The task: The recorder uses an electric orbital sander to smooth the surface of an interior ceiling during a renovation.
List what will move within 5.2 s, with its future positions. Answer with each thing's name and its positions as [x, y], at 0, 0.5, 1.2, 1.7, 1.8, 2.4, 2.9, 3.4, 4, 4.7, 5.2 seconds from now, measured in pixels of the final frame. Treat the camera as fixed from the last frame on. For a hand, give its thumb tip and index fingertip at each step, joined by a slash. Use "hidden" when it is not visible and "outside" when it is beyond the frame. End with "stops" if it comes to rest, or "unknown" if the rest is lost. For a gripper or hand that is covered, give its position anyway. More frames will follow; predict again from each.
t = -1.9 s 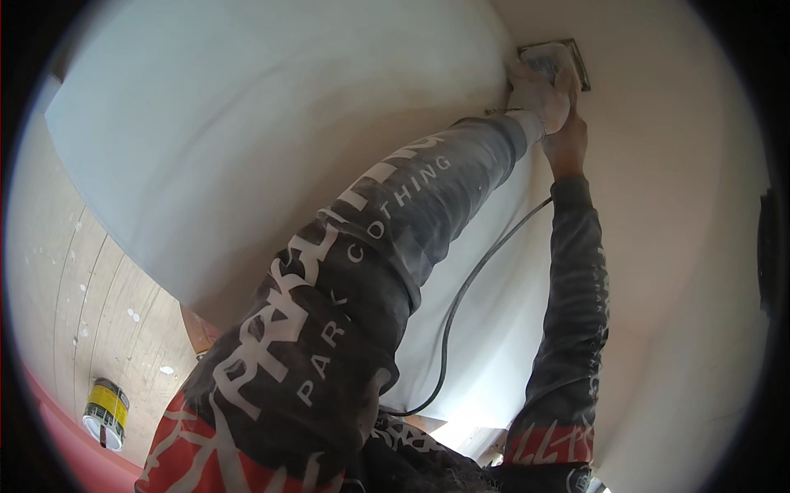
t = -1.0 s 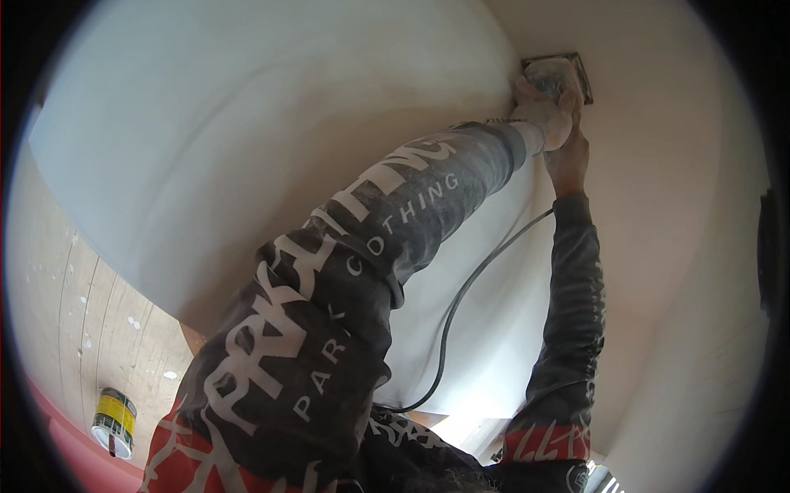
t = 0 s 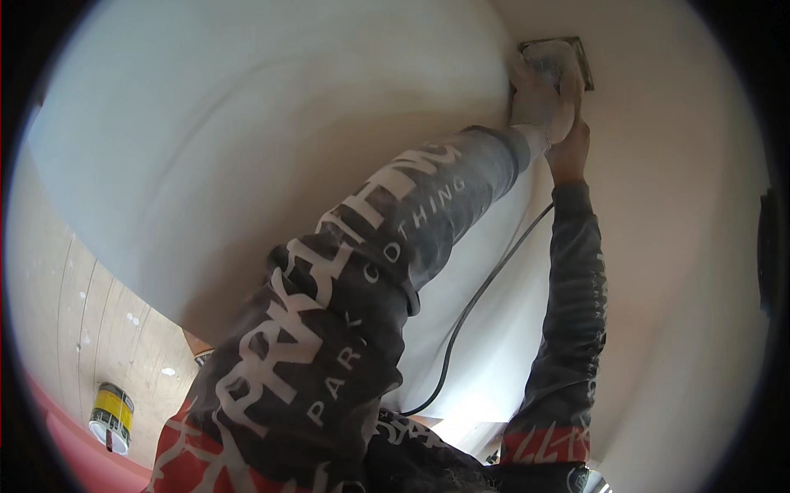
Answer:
corded electric orbital sander: [551, 62] [529, 4] [576, 39] [586, 47] [585, 46] [584, 40] [576, 43] [575, 38] [573, 13] [584, 3] [585, 20]
left hand: [561, 106]/[556, 74] [528, 7]/outside [582, 72]/[573, 54] [593, 82]/[584, 54] [592, 85]/[583, 56] [602, 90]/[587, 57] [603, 86]/[582, 50] [603, 78]/[576, 42] [596, 46]/[554, 11] [602, 17]/outside [582, 14]/outside
right hand: [544, 115]/[565, 82] [511, 46]/[527, 21] [568, 87]/[582, 63] [579, 94]/[600, 62] [578, 94]/[601, 61] [581, 90]/[604, 59] [567, 98]/[596, 67] [571, 95]/[595, 64] [574, 67]/[590, 44] [577, 56]/[589, 34] [572, 56]/[578, 43]

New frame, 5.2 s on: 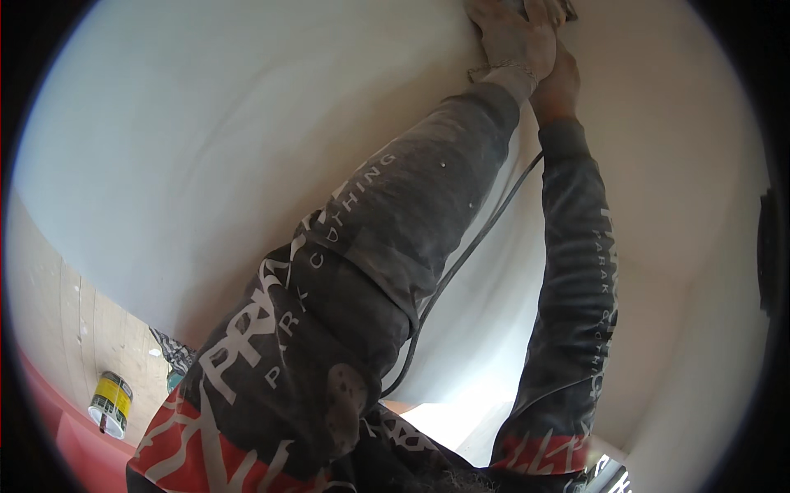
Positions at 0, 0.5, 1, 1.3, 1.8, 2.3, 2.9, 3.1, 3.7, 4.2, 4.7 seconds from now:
corded electric orbital sander: [541, 7] [546, 36] [562, 52] [574, 53] [560, 40] outside [539, 41] [545, 55] [558, 93] [575, 109] [553, 62]
left hand: [535, 1]/outside [553, 43]/[503, 8] [572, 93]/[560, 53] [585, 84]/[572, 64] [573, 63]/[530, 38] [512, 1]/outside outside [529, 36]/[506, 12] [570, 130]/[555, 106] [584, 146]/[570, 137] [571, 81]/[525, 68]
right hand: [529, 46]/[539, 34] [538, 93]/[561, 68] [549, 106]/[578, 80] [567, 106]/[593, 80] [552, 99]/[579, 71] [506, 47]/[518, 22] [509, 35]/[517, 14] [517, 79]/[536, 54] [551, 141]/[568, 118] [568, 155]/[586, 136] [551, 103]/[569, 88]

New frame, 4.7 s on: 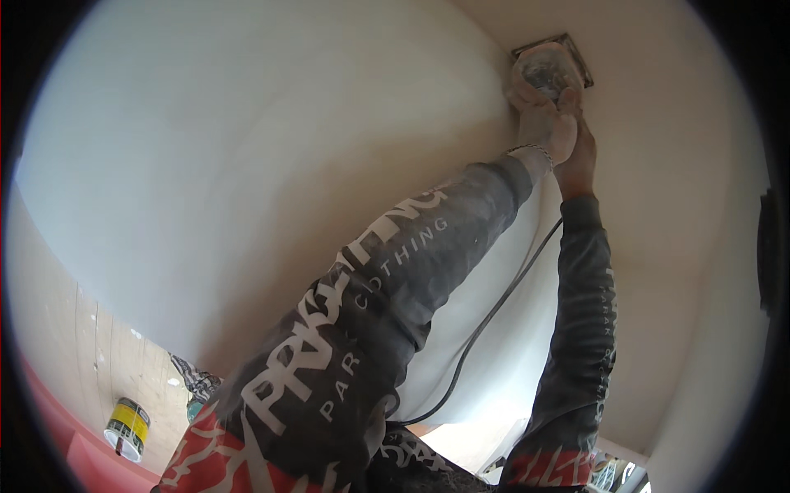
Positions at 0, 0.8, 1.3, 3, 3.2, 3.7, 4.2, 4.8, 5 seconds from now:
corded electric orbital sander: [548, 71] outside outside outside outside outside outside outside outside
left hand: [567, 90]/[522, 80] outside outside outside outside outside outside outside unknown
right hand: [551, 114]/[567, 95] [487, 52]/outside outside outside outside outside outside outside outside

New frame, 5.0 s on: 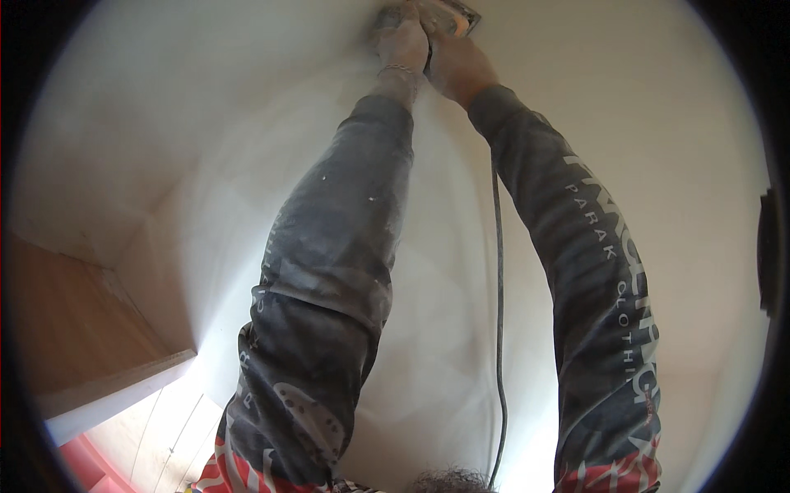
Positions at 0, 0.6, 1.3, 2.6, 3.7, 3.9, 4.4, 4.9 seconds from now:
corded electric orbital sander: [436, 18] [441, 9] outside [431, 30] [486, 72] [480, 65] [456, 41] [492, 2]
left hand: [406, 3]/[398, 18] outside/[402, 0] outside [411, 27]/[405, 33] [473, 64]/[445, 75] [468, 63]/[435, 63] [428, 29]/[422, 42] outside
right hand: [433, 53]/[424, 32] [431, 47]/[435, 24] [444, 18]/[453, 20] [429, 65]/[420, 49] [483, 124]/[488, 106] [474, 114]/[482, 102] [453, 83]/[448, 55] [485, 32]/[492, 2]

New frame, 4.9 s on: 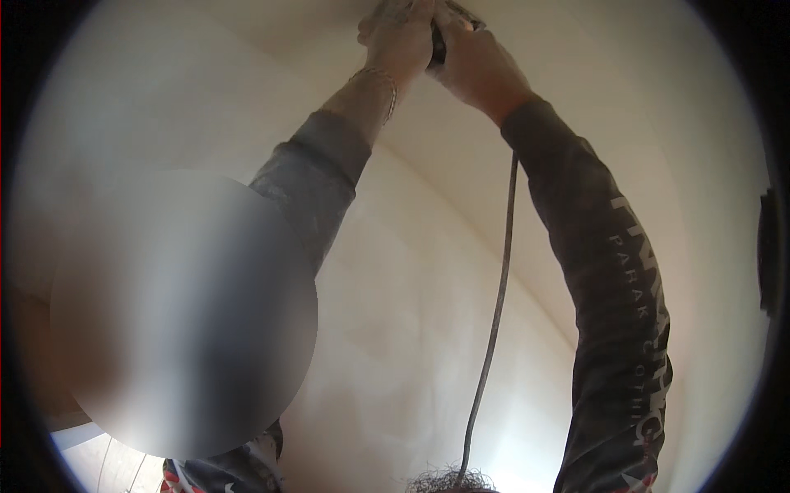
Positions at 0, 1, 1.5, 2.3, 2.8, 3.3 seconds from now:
corded electric orbital sander: [439, 25] hidden hidden [605, 3] outside outside
left hand: [433, 2]/[423, 5] outside outside outside outside outside
right hand: [429, 57]/[440, 25] outside outside outside [623, 20]/outside [587, 1]/outside

